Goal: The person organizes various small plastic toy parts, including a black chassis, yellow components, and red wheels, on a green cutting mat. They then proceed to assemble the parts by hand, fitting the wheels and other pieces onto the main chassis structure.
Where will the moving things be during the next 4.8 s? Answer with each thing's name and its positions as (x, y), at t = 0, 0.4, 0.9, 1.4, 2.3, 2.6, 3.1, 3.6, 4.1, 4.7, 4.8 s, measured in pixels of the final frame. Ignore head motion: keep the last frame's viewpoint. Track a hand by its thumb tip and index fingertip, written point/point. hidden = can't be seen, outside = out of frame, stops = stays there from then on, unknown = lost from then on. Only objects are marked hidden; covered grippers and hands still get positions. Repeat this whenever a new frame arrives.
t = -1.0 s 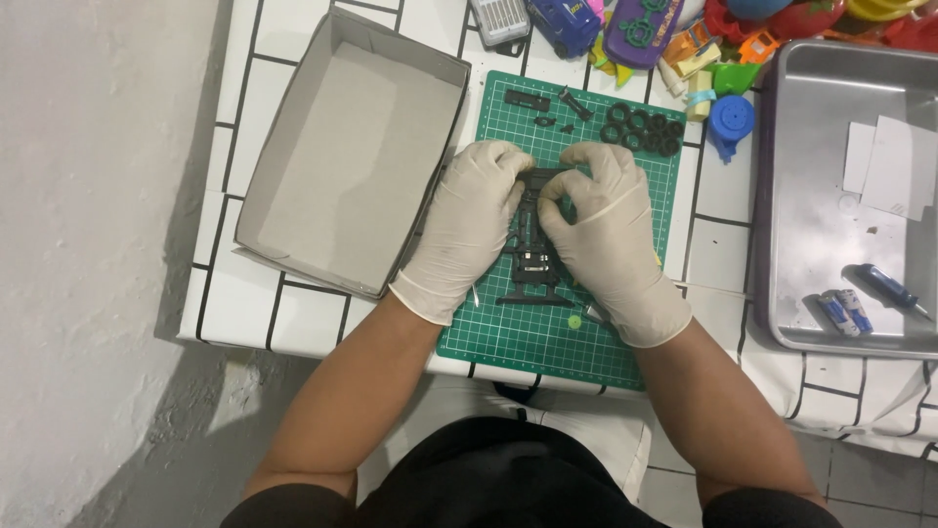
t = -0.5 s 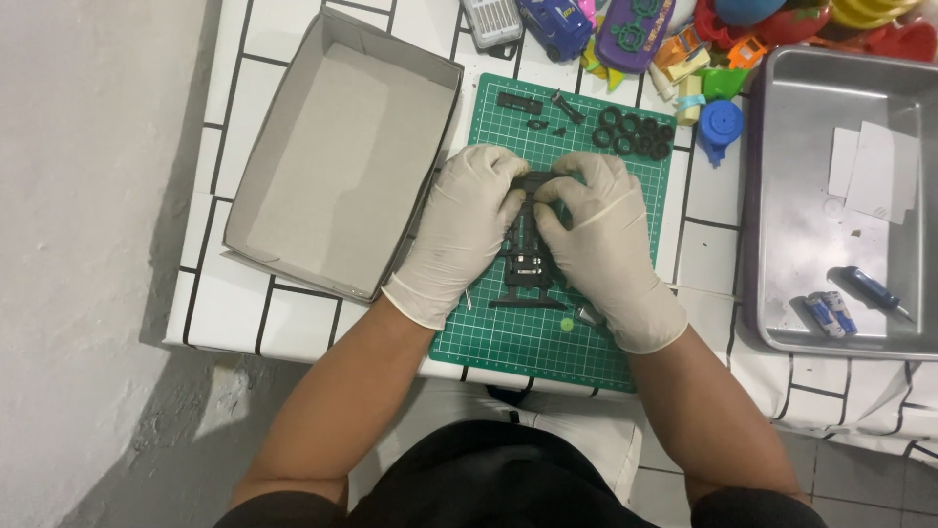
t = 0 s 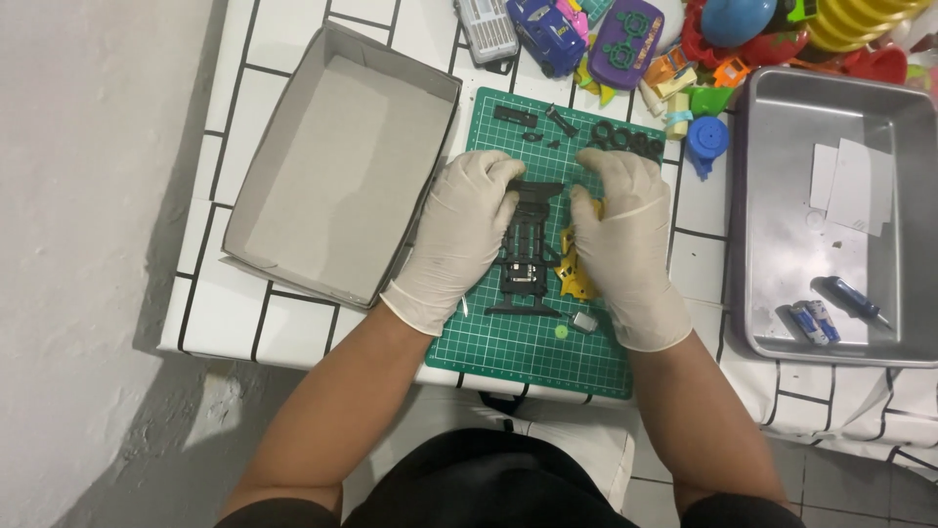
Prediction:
flat black plastic plate: (514, 116) (514, 116) (513, 115) (542, 138) (529, 196) (526, 199) (523, 201) (525, 155) (505, 151) (502, 140) (502, 140)
small black plastic clip: (553, 144) (553, 144) (553, 144) (553, 144) (553, 144) (553, 144) (553, 144) (552, 142) (546, 166) (538, 196) (534, 197)
gray cardboard box: (344, 164) (344, 164) (344, 164) (344, 164) (344, 164) (344, 164) (344, 164) (344, 164) (321, 170) stops
left hand: (517, 193)/(523, 170) (515, 193)/(528, 177) (516, 197)/(529, 180) (532, 177)/(522, 138) (505, 202)/(510, 186) (504, 208)/(507, 192) (502, 209)/(502, 195) (498, 177)/(493, 163) (486, 170)/(484, 155) (514, 195)/(517, 173) (515, 193)/(517, 174)
right hand: (585, 189)/(579, 159) (594, 172)/(591, 142) (531, 125)/(526, 104) (547, 151)/(544, 134) (554, 214)/(549, 185) (549, 212)/(543, 191) (547, 212)/(542, 193) (564, 146)/(555, 140) (566, 160)/(561, 155) (548, 204)/(538, 192) (544, 209)/(533, 195)

